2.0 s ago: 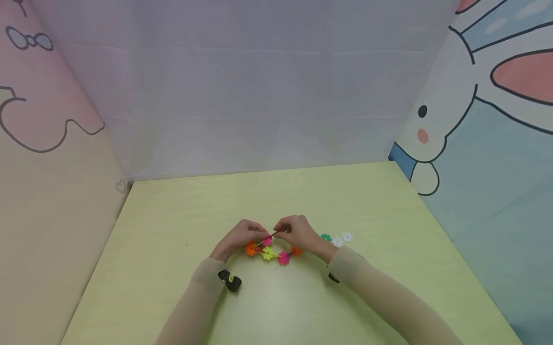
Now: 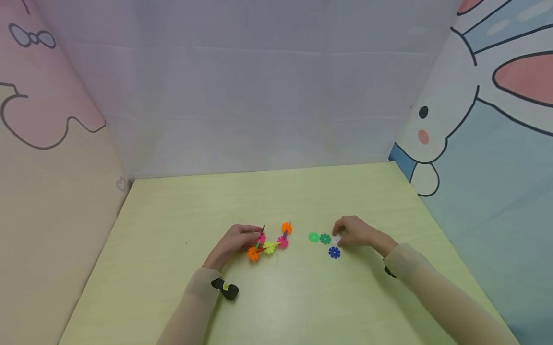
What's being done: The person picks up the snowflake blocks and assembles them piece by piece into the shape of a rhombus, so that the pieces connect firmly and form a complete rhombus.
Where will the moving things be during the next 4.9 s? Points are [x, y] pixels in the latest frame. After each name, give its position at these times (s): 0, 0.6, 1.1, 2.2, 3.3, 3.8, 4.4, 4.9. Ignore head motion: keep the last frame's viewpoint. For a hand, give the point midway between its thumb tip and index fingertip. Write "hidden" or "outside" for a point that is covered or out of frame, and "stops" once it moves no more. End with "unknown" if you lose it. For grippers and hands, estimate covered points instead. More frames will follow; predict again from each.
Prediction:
white snowflake block: [336, 240] [336, 235] [298, 216] [273, 225] [271, 228] stops
right hand: [334, 240] [334, 235] [297, 215] [272, 223] [270, 226] [269, 227] stops

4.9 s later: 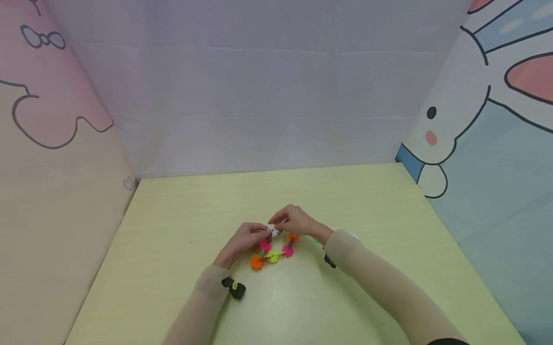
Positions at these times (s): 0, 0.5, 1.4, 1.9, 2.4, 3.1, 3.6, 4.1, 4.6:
white snowflake block: [354, 237] [353, 237] [352, 238] [354, 236] [353, 234] [324, 219] [289, 221] [280, 225] [280, 226]
right hand: [270, 227] [287, 218] [346, 239] [351, 236] [351, 232] [322, 220] [287, 223] [279, 227] [278, 228]

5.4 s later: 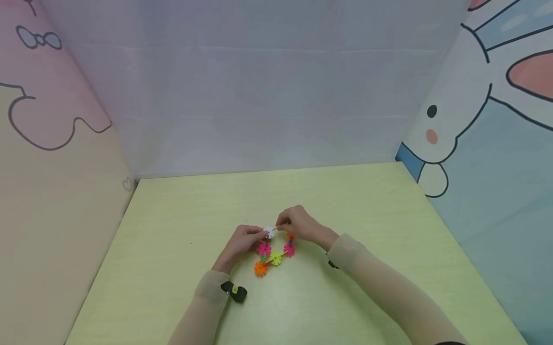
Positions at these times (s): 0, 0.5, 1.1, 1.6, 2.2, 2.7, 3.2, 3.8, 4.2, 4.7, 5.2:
white snowflake block: [277, 227] [276, 228] [275, 229] [274, 229] [272, 232] [269, 234] stops
light green snowflake block: [318, 239] [318, 239] [318, 239] [318, 239] [318, 239] [318, 239] [318, 239] [318, 239] [319, 238] [319, 234] [292, 220]
right hand: [275, 228] [274, 229] [274, 230] [273, 230] [273, 230] [282, 224] [300, 222] [313, 232] [315, 238] [316, 233] [290, 218]

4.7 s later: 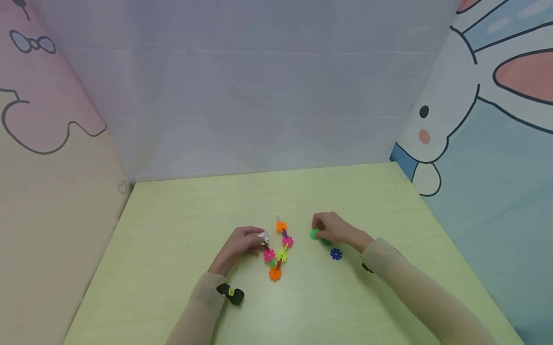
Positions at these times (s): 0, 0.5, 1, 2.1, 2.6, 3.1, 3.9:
light green snowflake block: [314, 234] [287, 220] [275, 220] [269, 222] [269, 223] stops
right hand: [312, 234] [286, 218] [273, 217] [268, 220] stops

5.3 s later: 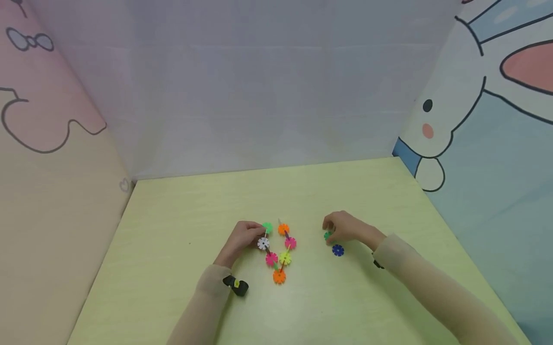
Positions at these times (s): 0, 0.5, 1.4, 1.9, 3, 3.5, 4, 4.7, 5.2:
dark green snowflake block: [327, 237] [326, 233] [288, 215] [275, 218] [271, 223] [270, 224] stops
right hand: [323, 237] [325, 233] [287, 214] [275, 216] [270, 221] [269, 223] [267, 224] [295, 223] [325, 242]

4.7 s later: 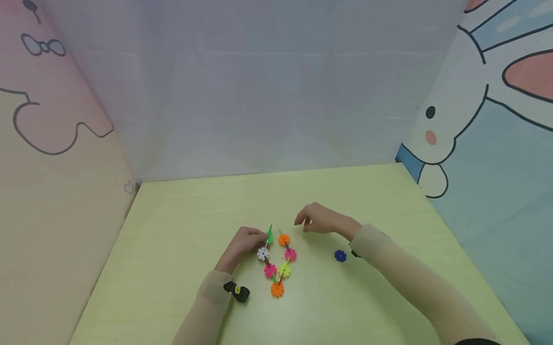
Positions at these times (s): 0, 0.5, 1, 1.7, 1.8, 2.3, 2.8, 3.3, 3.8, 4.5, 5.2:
blue snowflake block: [340, 256] [340, 256] [339, 255] [319, 233] [314, 230] [288, 218] [274, 220] [271, 222] [271, 223] stops
left hand: [267, 238] [267, 238] [267, 238] [267, 239] [267, 239] [266, 239] [266, 240] [267, 240] [267, 239] [266, 239] [268, 227]
right hand: [298, 228] [327, 247] [337, 255] [317, 231] [312, 228] [286, 217] [274, 218] [271, 220] stops

